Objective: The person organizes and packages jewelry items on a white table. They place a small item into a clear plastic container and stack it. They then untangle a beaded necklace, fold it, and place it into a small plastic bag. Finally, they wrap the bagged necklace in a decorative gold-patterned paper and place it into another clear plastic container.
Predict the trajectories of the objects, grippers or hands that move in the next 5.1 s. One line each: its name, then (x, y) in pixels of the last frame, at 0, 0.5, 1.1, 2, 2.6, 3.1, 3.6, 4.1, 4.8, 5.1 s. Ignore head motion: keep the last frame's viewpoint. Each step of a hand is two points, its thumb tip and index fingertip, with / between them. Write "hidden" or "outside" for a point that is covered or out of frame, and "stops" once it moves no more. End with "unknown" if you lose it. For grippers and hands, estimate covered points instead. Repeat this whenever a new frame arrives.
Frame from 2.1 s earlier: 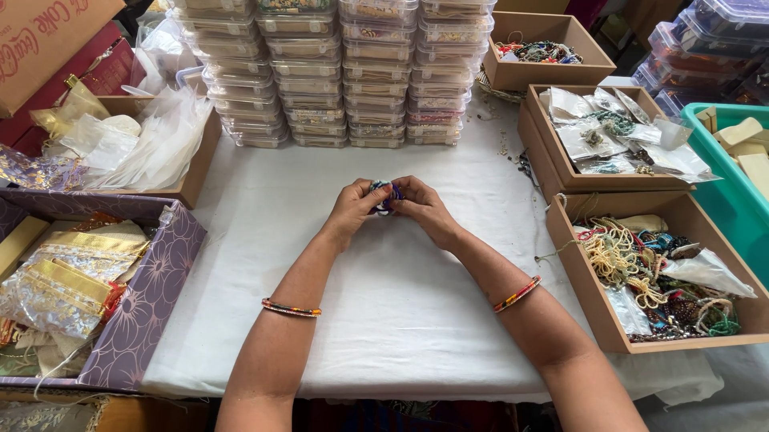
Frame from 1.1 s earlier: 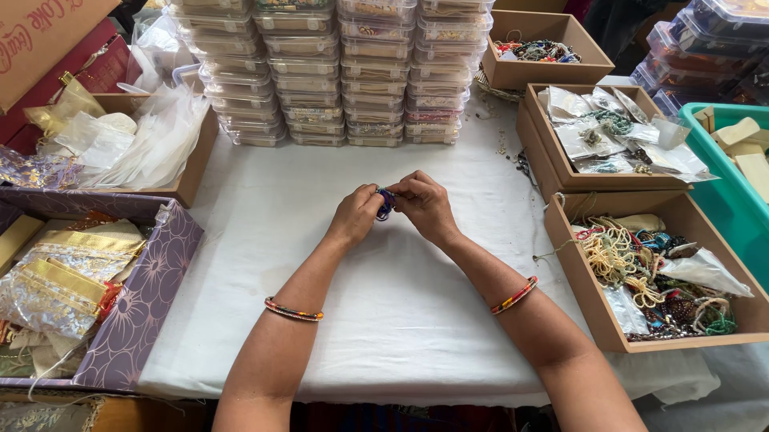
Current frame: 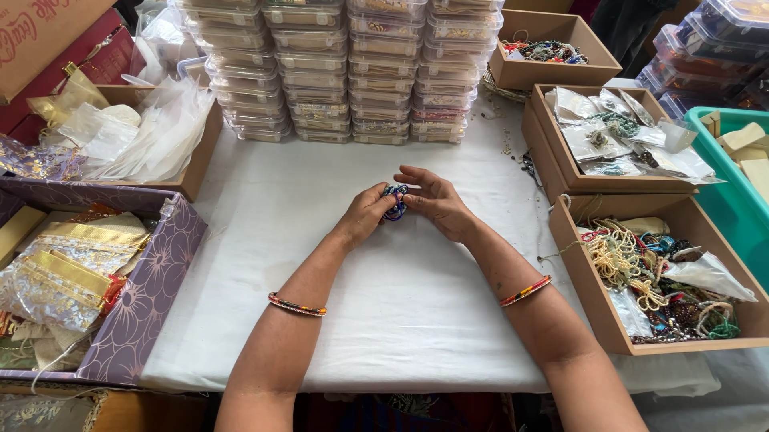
left hand: (395, 193)/(397, 201) (396, 199)/(388, 196) (392, 195)/(391, 190) (395, 194)/(397, 177) (389, 186)/(390, 180) (396, 195)/(398, 185) (389, 185)/(396, 182) (390, 187)/(394, 181) (387, 188)/(392, 182) (390, 191)/(383, 186)
right hand: (406, 194)/(403, 175) (403, 198)/(395, 184) (402, 197)/(408, 187) (407, 188)/(399, 184) (404, 198)/(406, 188) (407, 189)/(406, 188) (401, 193)/(405, 180) (399, 201)/(400, 180) (398, 195)/(393, 167) (398, 198)/(389, 183)

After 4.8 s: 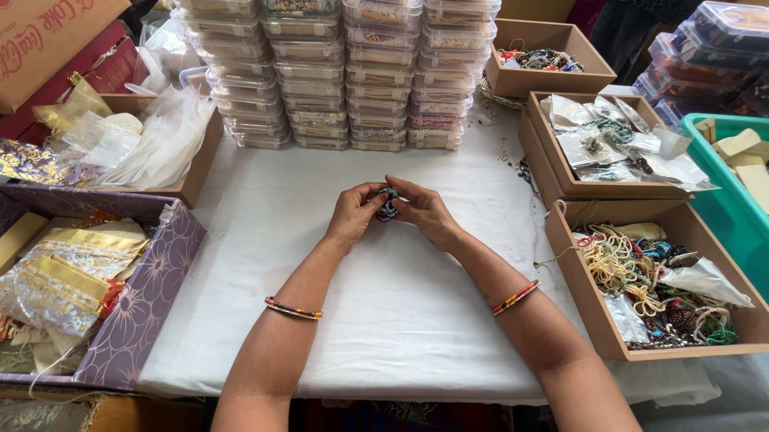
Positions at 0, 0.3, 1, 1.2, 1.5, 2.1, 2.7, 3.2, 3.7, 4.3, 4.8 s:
blue beaded necklace: (386, 204) (389, 209) (386, 221) (387, 220) (386, 220) (403, 187) (435, 172) (429, 181) (428, 183) (414, 190) (419, 188)
small clear plastic bag: hidden hidden hidden hidden hidden (399, 130) (351, 203) (347, 194) (363, 194) (357, 192) (377, 176)
left hand: (386, 194)/(391, 188) (389, 197)/(382, 192) (210, 108)/(193, 92) (215, 107)/(199, 93) (197, 90)/(195, 92) (383, 155)/(398, 129) (395, 213)/(383, 192) (382, 202)/(380, 200) (397, 205)/(395, 202) (401, 198)/(400, 195) (401, 193)/(405, 175)
right hand: (397, 200)/(392, 173) (396, 203)/(388, 189) (389, 214)/(381, 202) (389, 214)/(381, 203) (389, 215)/(379, 205) (405, 187)/(399, 177) (440, 167)/(442, 157) (434, 178)/(434, 163) (432, 178)/(433, 164) (424, 186)/(420, 171) (425, 185)/(423, 171)

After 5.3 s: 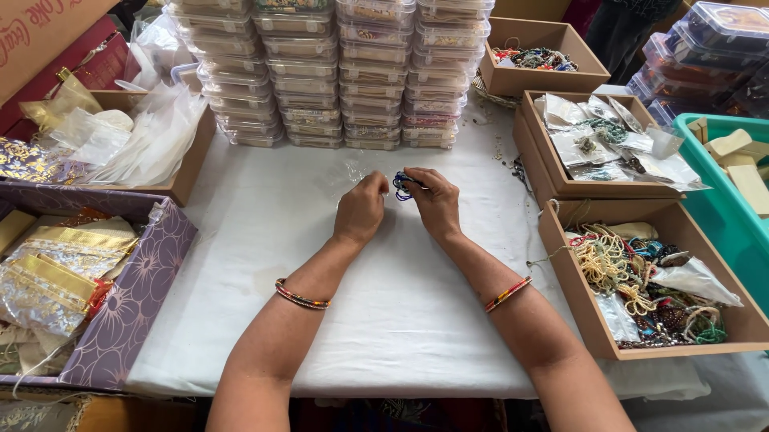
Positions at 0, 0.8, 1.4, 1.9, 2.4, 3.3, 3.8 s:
blue beaded necklace: (402, 186) (393, 188) (386, 190) (379, 186) (425, 184) (393, 197) (391, 193)
small clear plastic bag: (357, 179) (356, 186) (358, 182) (359, 192) (429, 168) (402, 167) (406, 169)
left hand: (378, 190)/(383, 185) (391, 212)/(404, 177) (382, 193)/(397, 167) (387, 183)/(384, 155) (371, 185)/(374, 140) (392, 190)/(396, 184) (394, 188)/(394, 181)
right hand: (407, 183)/(405, 170) (397, 198)/(401, 189) (387, 216)/(389, 200) (395, 201)/(397, 185) (455, 142)/(459, 125) (467, 150)/(455, 138) (450, 166)/(444, 161)

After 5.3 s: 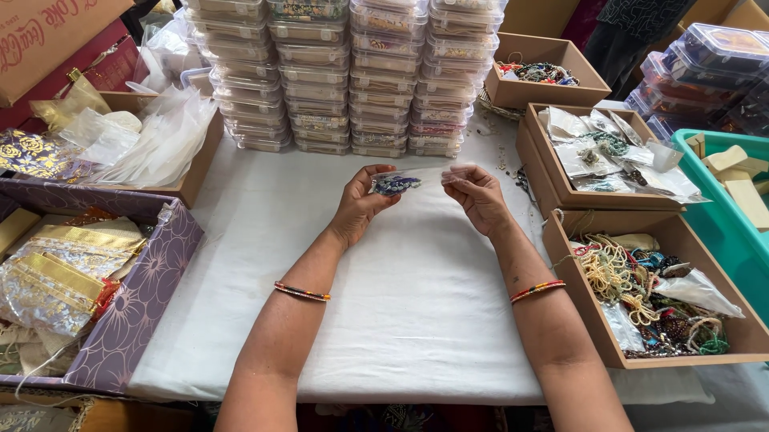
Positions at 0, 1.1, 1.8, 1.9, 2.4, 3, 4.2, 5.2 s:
blue beaded necklace: (393, 184) (408, 201) (401, 191) (398, 187) (424, 208) (407, 208) (392, 212) (397, 199)
small clear plastic bag: (415, 180) (417, 189) (419, 178) (415, 172) (431, 183) (408, 182) (392, 205) (397, 195)
left hand: (386, 196)/(392, 169) (409, 200)/(404, 190) (401, 195)/(396, 196) (396, 187)/(389, 191) (409, 203)/(408, 198) (412, 208)/(404, 205) (389, 194)/(391, 194) (391, 188)/(389, 185)
right hand: (458, 177)/(455, 169) (458, 173)/(459, 175) (473, 164)/(458, 161) (460, 170)/(448, 164) (436, 175)/(420, 176) (420, 188)/(414, 189) (412, 205)/(405, 189) (411, 197)/(409, 187)

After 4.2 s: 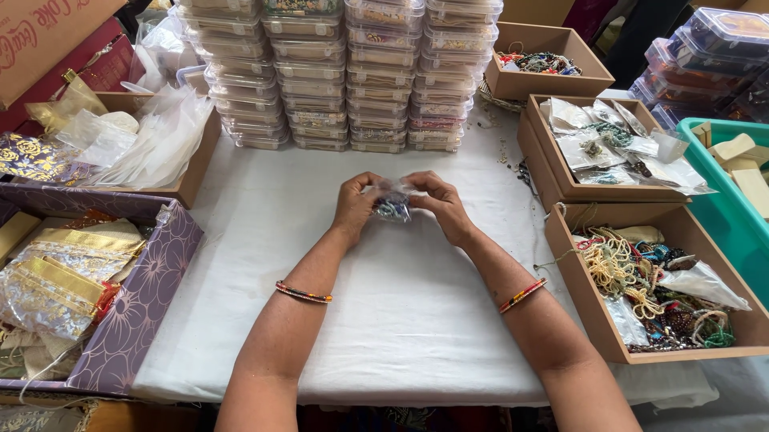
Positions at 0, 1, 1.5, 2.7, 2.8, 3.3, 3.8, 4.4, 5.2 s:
blue beaded necklace: (392, 206) (397, 193) (396, 199) (389, 208) (390, 208) (391, 209) (393, 211) (445, 168) (417, 181)
small clear plastic bag: (392, 199) (397, 189) (396, 198) (389, 208) (390, 208) (391, 209) (393, 210) (446, 168) (418, 179)
gold-patterned sheer pouch: (84, 250) (84, 250) (84, 250) (84, 250) (66, 256) (25, 151) (240, 176) (382, 193) (330, 173)
gold-patterned sheer pouch: (47, 296) (47, 296) (47, 296) (47, 296) (47, 296) (49, 248) (64, 253) stops
left hand: (389, 188)/(391, 188) (391, 183)/(388, 180) (397, 191)/(394, 186) (69, 264)/(14, 230) (60, 272)/(9, 238) outside unknown
right hand: (412, 199)/(405, 183) (411, 191)/(409, 181) (407, 196)/(412, 173) (400, 191)/(399, 189) (400, 191)/(400, 189) (402, 192)/(401, 190) (402, 192)/(400, 190) (459, 166)/(462, 168) (439, 175)/(442, 174)

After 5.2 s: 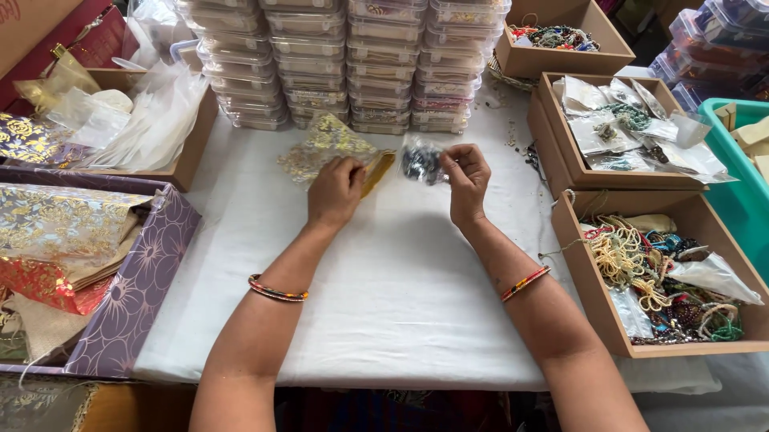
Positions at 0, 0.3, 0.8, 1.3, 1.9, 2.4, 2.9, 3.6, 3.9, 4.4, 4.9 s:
blue beaded necklace: (422, 163) (403, 192) (399, 194) hidden hidden hidden hidden hidden hidden hidden hidden
small clear plastic bag: (423, 161) (403, 191) (400, 194) (405, 195) (405, 205) hidden hidden hidden hidden hidden hidden
gold-patterned sheer pouch: (333, 154) (346, 169) (334, 184) (332, 185) (332, 207) (343, 177) (360, 175) (362, 171) (365, 170) (375, 162) (385, 169)
left hand: (362, 171)/(359, 170) (381, 175)/(379, 171) (384, 180)/(385, 171) (391, 187)/(395, 182) (401, 191)/(389, 172) (389, 200)/(391, 175) (386, 196)/(393, 183) (390, 211)/(393, 170) (391, 207)/(402, 169) (400, 201)/(414, 171) (427, 219)/(438, 185)
right hand: (445, 156)/(448, 156) (417, 175)/(417, 176) (412, 190)/(418, 188) (401, 196)/(408, 186) (406, 195)/(401, 193) (412, 186)/(404, 176) (417, 194)/(424, 194) (411, 211)/(403, 198) (399, 211)/(397, 205) (385, 183)/(377, 163) (378, 186)/(369, 165)

